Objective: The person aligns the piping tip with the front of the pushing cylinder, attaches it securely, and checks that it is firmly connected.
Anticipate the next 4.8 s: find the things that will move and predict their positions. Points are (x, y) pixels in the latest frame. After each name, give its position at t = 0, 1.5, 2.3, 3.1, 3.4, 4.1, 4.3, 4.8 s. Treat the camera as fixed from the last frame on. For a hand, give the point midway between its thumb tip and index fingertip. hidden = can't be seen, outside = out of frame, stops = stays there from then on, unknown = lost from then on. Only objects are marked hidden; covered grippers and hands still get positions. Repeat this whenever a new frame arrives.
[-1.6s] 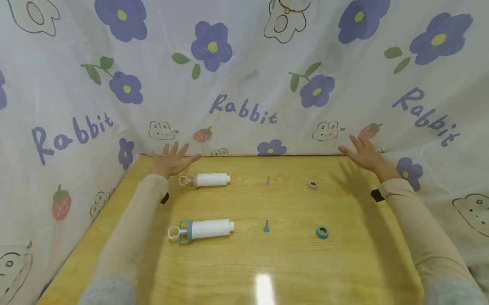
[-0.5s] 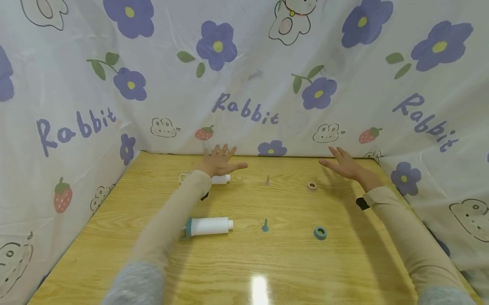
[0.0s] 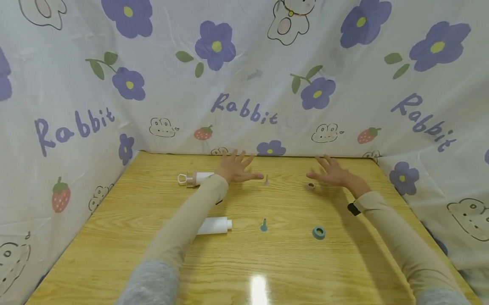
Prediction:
pink piping tip: (266, 181) (270, 181) (267, 176) (262, 167) (267, 163) (278, 166) stops
pink screw ring: (310, 186) (309, 185) (304, 182) (295, 163) (286, 162) (283, 166) stops
left hand: (251, 165) (264, 181) (261, 179) (254, 171) (254, 165) (269, 165) (272, 165) (275, 164)
right hand: (304, 165) (297, 187) (293, 181) (286, 160) (279, 159) (276, 163) stops

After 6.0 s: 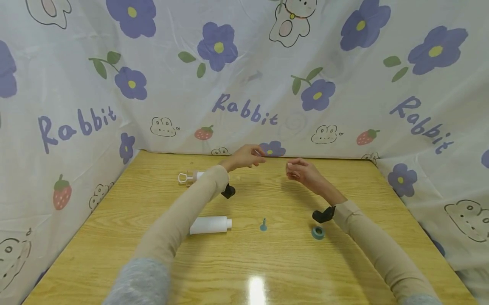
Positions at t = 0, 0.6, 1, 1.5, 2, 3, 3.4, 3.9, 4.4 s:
white piping cylinder with pink handle: (199, 175) (199, 175) (199, 175) (199, 175) (207, 177) (221, 169) (235, 170) (244, 169) (252, 170)
pink screw ring: (288, 168) (288, 169) (288, 170) (291, 171) (291, 172) (289, 173) (285, 172) (281, 171) (279, 172)
left hand: (259, 158) (221, 154) (207, 154) (195, 161) (198, 172) (208, 169) (222, 168) (230, 168) (239, 170)
right hand: (280, 164) (280, 165) (280, 166) (283, 167) (284, 168) (281, 169) (277, 168) (273, 167) (271, 169)

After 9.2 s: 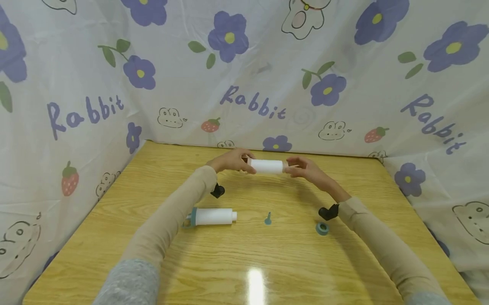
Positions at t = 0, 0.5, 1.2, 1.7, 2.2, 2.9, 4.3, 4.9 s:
pink piping tip: (293, 168) (293, 168) (293, 168) (294, 168) hidden hidden hidden (285, 176)
pink screw ring: (286, 167) (286, 169) (284, 167) (286, 168) (286, 170) (282, 174) (278, 177) (278, 174)
left hand: (250, 166) (250, 167) (248, 166) (249, 167) (251, 167) (248, 170) (242, 167) (230, 165)
right hand: (279, 165) (277, 169) (280, 164) (277, 167) (277, 169) (276, 172) (276, 173) (302, 173)

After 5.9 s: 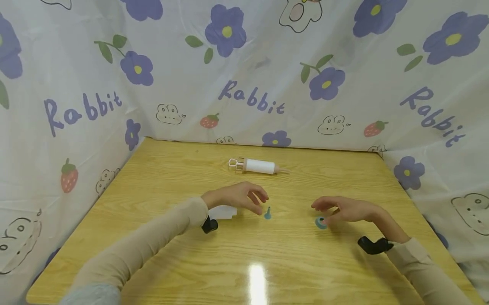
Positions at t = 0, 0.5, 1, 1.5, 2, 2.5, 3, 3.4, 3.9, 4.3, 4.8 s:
blue piping tip: (268, 213) (270, 211) (270, 212) (270, 214) (267, 191) (265, 179) (275, 175) (276, 177) (282, 176) (291, 178) (289, 179)
blue screw ring: (321, 223) (322, 222) (320, 221) (319, 212) (314, 192) (304, 178) (284, 176) stops
left hand: (258, 204) (268, 214) (264, 217) (264, 216) (260, 199) (257, 184) (261, 179) (266, 180) (273, 179) (276, 175) (276, 169)
right hand: (310, 213) (309, 221) (307, 222) (307, 211) (304, 192) (295, 178) (275, 174) (273, 176) (274, 175) (276, 178) (275, 180)

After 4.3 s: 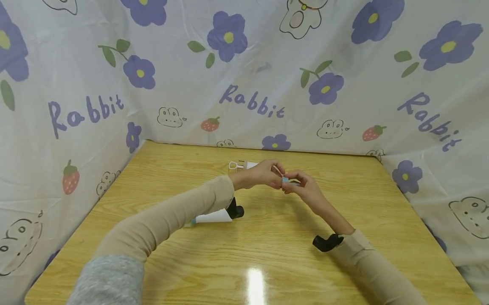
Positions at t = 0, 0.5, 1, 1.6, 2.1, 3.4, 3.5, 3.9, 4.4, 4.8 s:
white piping cylinder with blue handle: (213, 217) (213, 217) (213, 217) (214, 214) (213, 214) (239, 188) (243, 187) (254, 190) (259, 190) (260, 190)
blue piping tip: (291, 180) (289, 182) (291, 179) (292, 181) (292, 184) hidden hidden (292, 190) (293, 191) hidden
blue screw ring: (285, 180) (284, 182) (290, 179) (290, 181) (290, 184) (285, 188) stops
left hand: (276, 177) (276, 172) (256, 187) (219, 208) (204, 215) (228, 187) (232, 186) (243, 188) (247, 189) (249, 189)
right hand: (276, 181) (276, 182) (285, 176) (285, 178) (285, 181) (279, 185) (278, 185) stops

